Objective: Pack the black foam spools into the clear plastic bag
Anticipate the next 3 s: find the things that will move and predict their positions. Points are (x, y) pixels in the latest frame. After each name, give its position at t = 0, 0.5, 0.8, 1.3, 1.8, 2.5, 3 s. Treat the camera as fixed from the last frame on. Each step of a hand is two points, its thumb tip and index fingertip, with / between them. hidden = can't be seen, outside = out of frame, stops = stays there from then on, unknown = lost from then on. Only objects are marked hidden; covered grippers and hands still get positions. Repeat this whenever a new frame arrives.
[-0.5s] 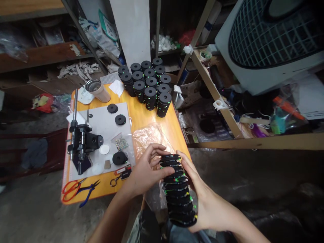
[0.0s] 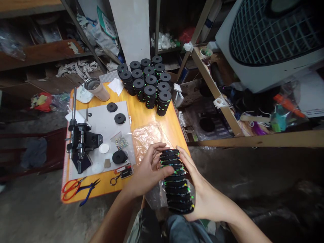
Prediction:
stack of black foam spools: (177, 181) (174, 176) (173, 172) (173, 170) (172, 169) (177, 168) (179, 158)
left hand: (175, 168)/(166, 148) (176, 170)/(164, 143) (178, 182)/(165, 140) (179, 192)/(165, 142) (177, 185)/(164, 144) (175, 198)/(165, 147) (179, 168)/(171, 145)
right hand: (182, 212)/(180, 155) (181, 203)/(178, 151) (180, 199)/(176, 148) (180, 194)/(175, 147) (177, 193)/(173, 146) (181, 192)/(175, 146) (182, 165)/(174, 142)

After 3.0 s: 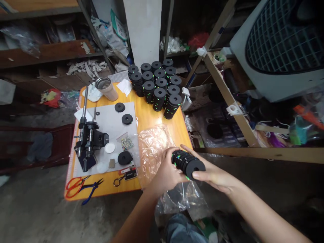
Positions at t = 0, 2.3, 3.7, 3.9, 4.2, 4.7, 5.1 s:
stack of black foam spools: (188, 164) (182, 139) (195, 156) (197, 172) (198, 196) (202, 207) (195, 208)
left hand: (188, 175)/(179, 150) (181, 142)/(181, 134) (199, 182)/(185, 137) (201, 208)/(187, 147) (198, 241)/(182, 157) (195, 215)/(180, 161) (177, 175)/(180, 172)
right hand: (193, 173)/(182, 147) (158, 132)/(158, 120) (192, 172)/(201, 140) (193, 195)/(206, 147) (198, 233)/(204, 160) (191, 230)/(200, 164) outside/(193, 174)

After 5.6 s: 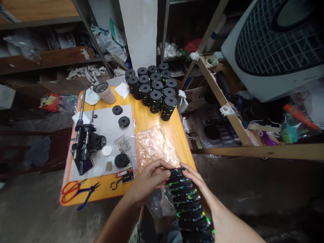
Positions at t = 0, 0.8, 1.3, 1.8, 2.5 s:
stack of black foam spools: (190, 206) (189, 201) (182, 196) (182, 193) (181, 185)
left hand: (172, 172)/(172, 172) (182, 169)/(179, 167) (181, 180)/(174, 166) (180, 184)/(173, 167) (184, 195)/(175, 159)
right hand: outside/(185, 172) (194, 237)/(189, 169) (188, 225)/(185, 167) (185, 221)/(184, 165) (183, 212)/(181, 162)

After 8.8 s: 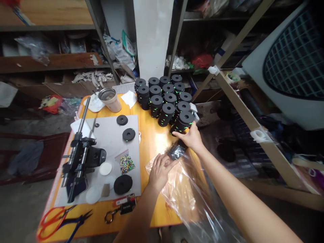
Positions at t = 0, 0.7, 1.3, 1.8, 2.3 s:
stack of black foam spools: (182, 124) (184, 124) (180, 133) (151, 131) (150, 130)
clear plastic bag: (191, 196) (189, 190) (188, 195) (184, 188) (183, 188)
left hand: (167, 166)/(179, 160) (167, 166)/(178, 160) (168, 166)/(177, 161) (167, 166)/(170, 158) (168, 166)/(171, 157)
right hand: (173, 133)/(186, 120) (175, 130)/(185, 122) (168, 140)/(176, 132) (143, 138)/(149, 130) (143, 140)/(150, 126)

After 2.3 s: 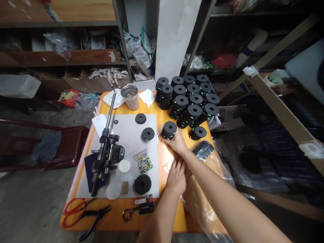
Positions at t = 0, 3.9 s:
stack of black foam spools: (169, 131) outside
clear plastic bag: (205, 196) (220, 212)
left hand: (187, 170)/(190, 161) (187, 169)/(197, 165)
right hand: (162, 140)/(169, 126) outside

